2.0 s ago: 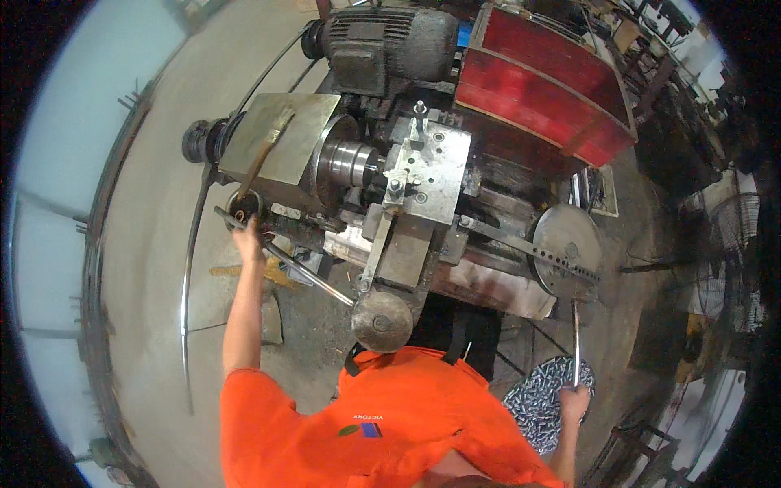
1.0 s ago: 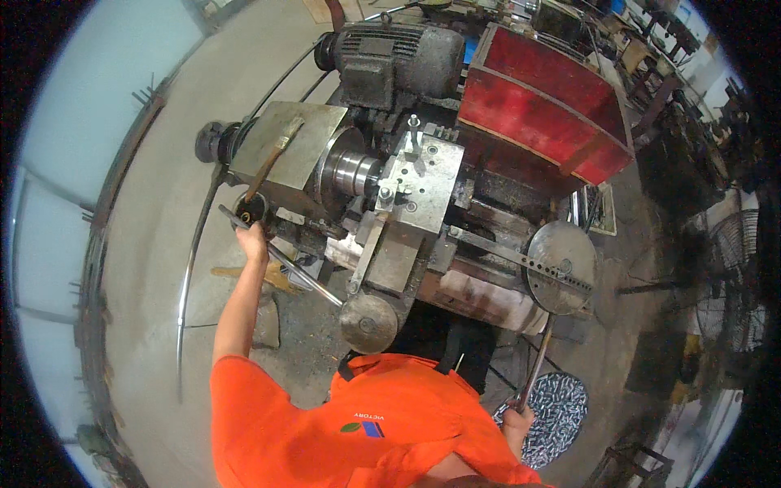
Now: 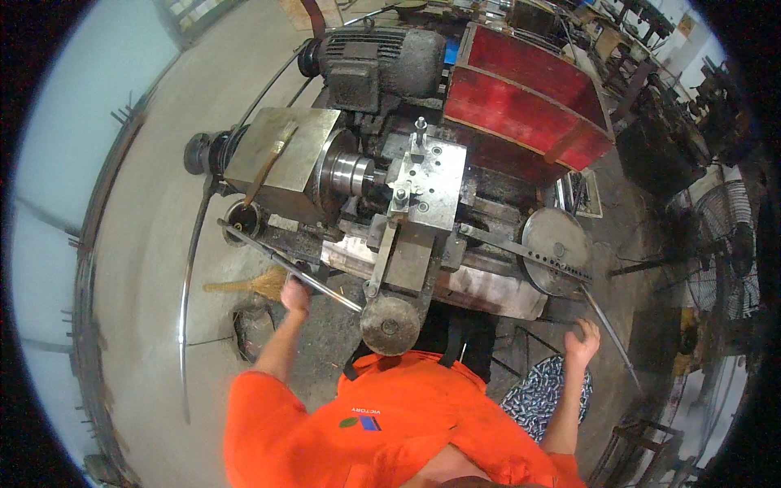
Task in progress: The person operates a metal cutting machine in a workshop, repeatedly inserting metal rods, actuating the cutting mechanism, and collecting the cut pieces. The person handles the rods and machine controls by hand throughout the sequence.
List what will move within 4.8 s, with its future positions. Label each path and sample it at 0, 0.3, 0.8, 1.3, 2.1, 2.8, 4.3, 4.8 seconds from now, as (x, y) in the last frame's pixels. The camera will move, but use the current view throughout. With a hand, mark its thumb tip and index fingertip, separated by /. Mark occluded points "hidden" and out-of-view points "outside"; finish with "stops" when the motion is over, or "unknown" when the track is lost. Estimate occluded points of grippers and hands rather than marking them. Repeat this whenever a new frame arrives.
long collet clamping lever: (189, 271) (189, 271) (192, 280) (178, 290) (194, 296) (209, 306) (212, 264) (212, 264)
left hand: (306, 282)/(298, 281) (302, 282)/(292, 276) (192, 276)/(187, 269) (170, 300)/(180, 312) (187, 311)/(195, 326) (211, 324)/(225, 338) (207, 138)/(214, 137) (186, 148)/(197, 150)
right hand: (572, 333)/(580, 320) (563, 303)/(565, 286) (352, 444)/(348, 420) (397, 192)/(391, 175) (385, 194)/(387, 189) (392, 184)/(398, 173) (381, 158)/(382, 144) (351, 166)/(366, 144)

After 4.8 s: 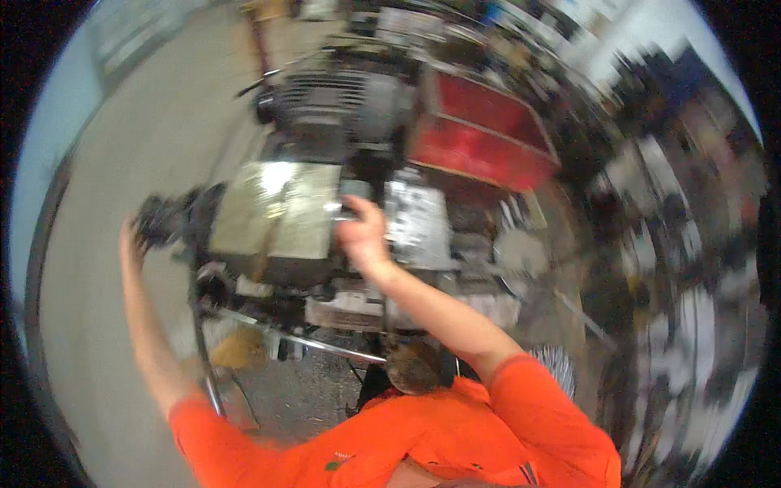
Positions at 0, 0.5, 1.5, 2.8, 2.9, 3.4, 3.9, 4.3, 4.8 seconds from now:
chrome carriage feed lever: (586, 320) (586, 320) (586, 320) (586, 320) (586, 320) (586, 320) (586, 320) (586, 320) (543, 327)
long collet clamping lever: (203, 348) (203, 348) (203, 348) (185, 406) (171, 396) (151, 388) (167, 378) stops
steel tool block slide: (419, 223) (419, 223) (419, 223) (419, 223) (419, 223) (419, 223) (419, 223) (419, 223) (391, 225)
small metal workpiece: hidden hidden (547, 315) (360, 229) (360, 227) (375, 229) (365, 232) stops
left hand: (128, 215)/(138, 216) (123, 355)/(131, 352) (185, 385)/(181, 381) (191, 440)/(190, 441) (173, 432)/(171, 430) (151, 428)/(149, 424) (178, 382)/(172, 375) (255, 348)/(250, 344) (206, 322)/(209, 323)
right hand: (340, 224)/(348, 198) (530, 335)/(532, 318) (551, 329)/(547, 320) (365, 246)/(365, 237) (363, 242)/(364, 235) (373, 242)/(368, 234) (443, 258)/(434, 235) (555, 292)/(554, 277) (555, 359)/(558, 355)

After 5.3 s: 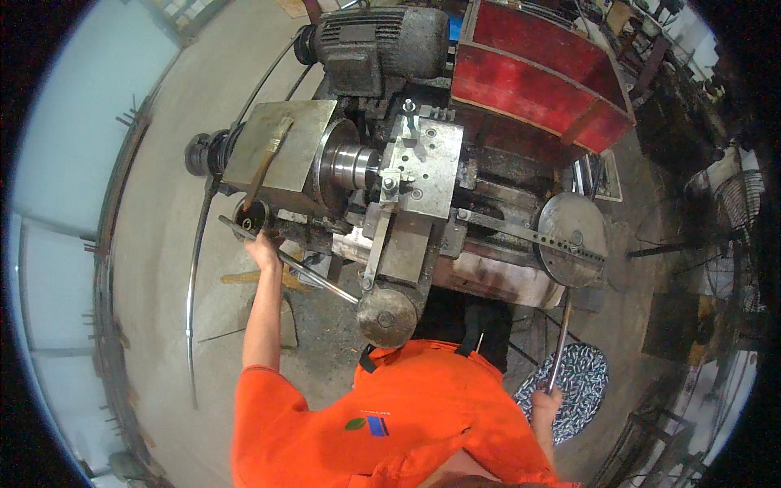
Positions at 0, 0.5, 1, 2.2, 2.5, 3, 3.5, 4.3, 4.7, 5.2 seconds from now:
chrome carriage feed lever: (561, 342) (571, 337) (641, 320) stops
long collet clamping lever: (193, 274) (193, 274) (193, 274) (193, 274) (193, 299) (213, 307) (218, 290) stops
left hand: (263, 226)/(261, 226) (265, 227)/(264, 228) (266, 250)/(270, 253) (188, 289)/(184, 290) (194, 301)/(204, 316) (227, 318)/(232, 331) (196, 200)/(208, 208) (205, 140)/(202, 146) (161, 170)/(166, 169) (179, 233)/(185, 236)
right hand: (541, 391)/(541, 387) (555, 388)/(561, 378) (606, 315)/(633, 293) (372, 188)/(372, 181) (369, 182)/(369, 175) (387, 174)/(393, 166) (376, 138)/(365, 104) (364, 151)/(363, 141) (312, 220)/(303, 182) (596, 377)/(597, 374)

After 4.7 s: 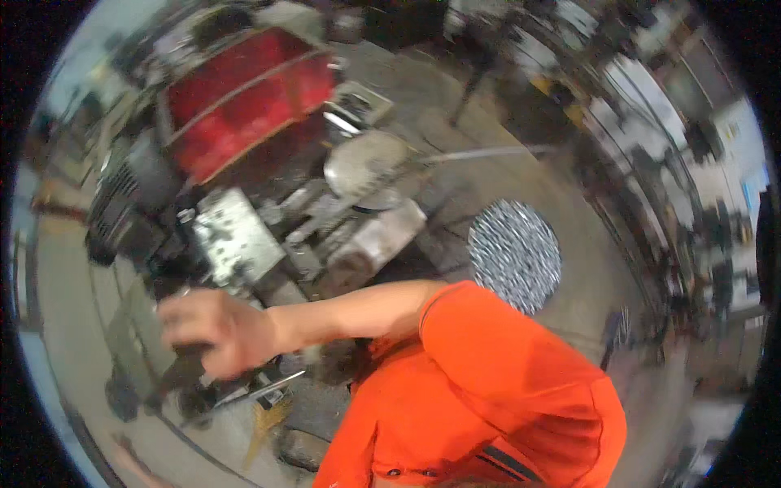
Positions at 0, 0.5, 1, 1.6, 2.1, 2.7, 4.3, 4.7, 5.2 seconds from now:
chrome carriage feed lever: (488, 152) (488, 152) (488, 152) (488, 152) (488, 152) (488, 152) (488, 152) (500, 155) (471, 219)
long collet clamping lever: (207, 456) (207, 456) (207, 456) (207, 456) (207, 456) (236, 478) (203, 487) stops
small metal workpiece: hidden hidden hidden (419, 234) (338, 288) (217, 271) stops
left hand: (111, 432)/(113, 428) (171, 461)/(176, 458) (160, 455)/(161, 449) (272, 341)/(257, 324) (339, 296)/(337, 307) (227, 460)/(205, 456) (264, 382)/(258, 383) (255, 399)/(247, 396) (201, 392)/(203, 392)
right hand: (217, 354)/(185, 336) (520, 221)/(519, 219) (488, 225)/(489, 219) (450, 261)/(427, 245) (378, 299)/(350, 299) (233, 273)/(228, 266) (372, 201)/(348, 186) (493, 167)/(488, 147) (500, 251)/(498, 246)

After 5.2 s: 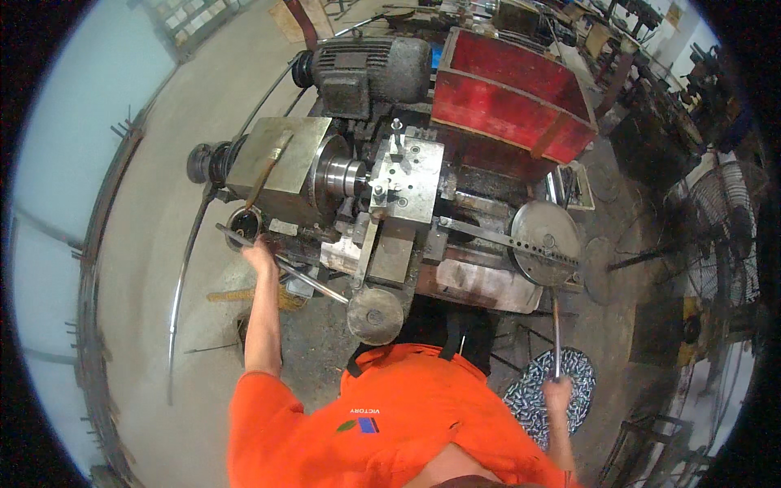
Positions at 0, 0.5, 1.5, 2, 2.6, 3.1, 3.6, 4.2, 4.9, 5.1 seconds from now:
chrome carriage feed lever: (556, 339) (540, 343) (620, 322) stops
long collet clamping lever: (181, 278) (181, 278) (181, 278) (181, 278) (183, 291) (189, 293) (214, 284) hidden hidden hidden
small metal workpiece: (373, 178) (373, 178) (373, 178) (373, 178) (370, 177) (364, 175) (412, 138) hidden hidden hidden
left hand: (259, 231)/(260, 233) (263, 233)/(260, 232) (304, 279)/(293, 278) (298, 286)/(288, 281) (195, 305)/(188, 310) (201, 306)/(195, 315) (229, 322)/(220, 323) (320, 253)/(314, 245) (301, 256)/(296, 253) (296, 256)/(292, 254)
right hand: (548, 382)/(551, 378) (525, 387)/(525, 384) (543, 343)/(553, 326) (530, 261)/(527, 241) (367, 189)/(371, 183) (363, 188)/(368, 181) (411, 150)/(415, 142) (610, 235)/(611, 220) (576, 249)/(574, 242) (570, 251)/(567, 246)

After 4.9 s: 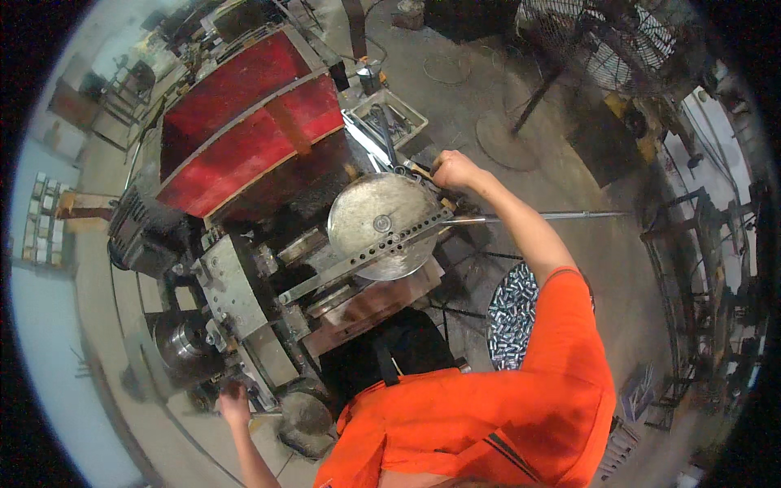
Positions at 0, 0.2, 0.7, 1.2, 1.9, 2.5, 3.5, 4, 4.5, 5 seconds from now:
left hand: (242, 389)/(238, 389) (240, 391)/(237, 391) (242, 390)/(238, 389) (241, 389)/(237, 390) (242, 373)/(234, 373) (244, 380)/(241, 385) (242, 379)/(242, 385) unknown
right hand: (440, 179)/(435, 172) (436, 185)/(432, 181) (439, 191)/(433, 187) (431, 209)/(431, 208) (436, 190)/(435, 184) (444, 162)/(444, 169) (267, 232)/(277, 228) (266, 221)/(278, 216) (256, 221)/(271, 215) (260, 237)/(272, 231)

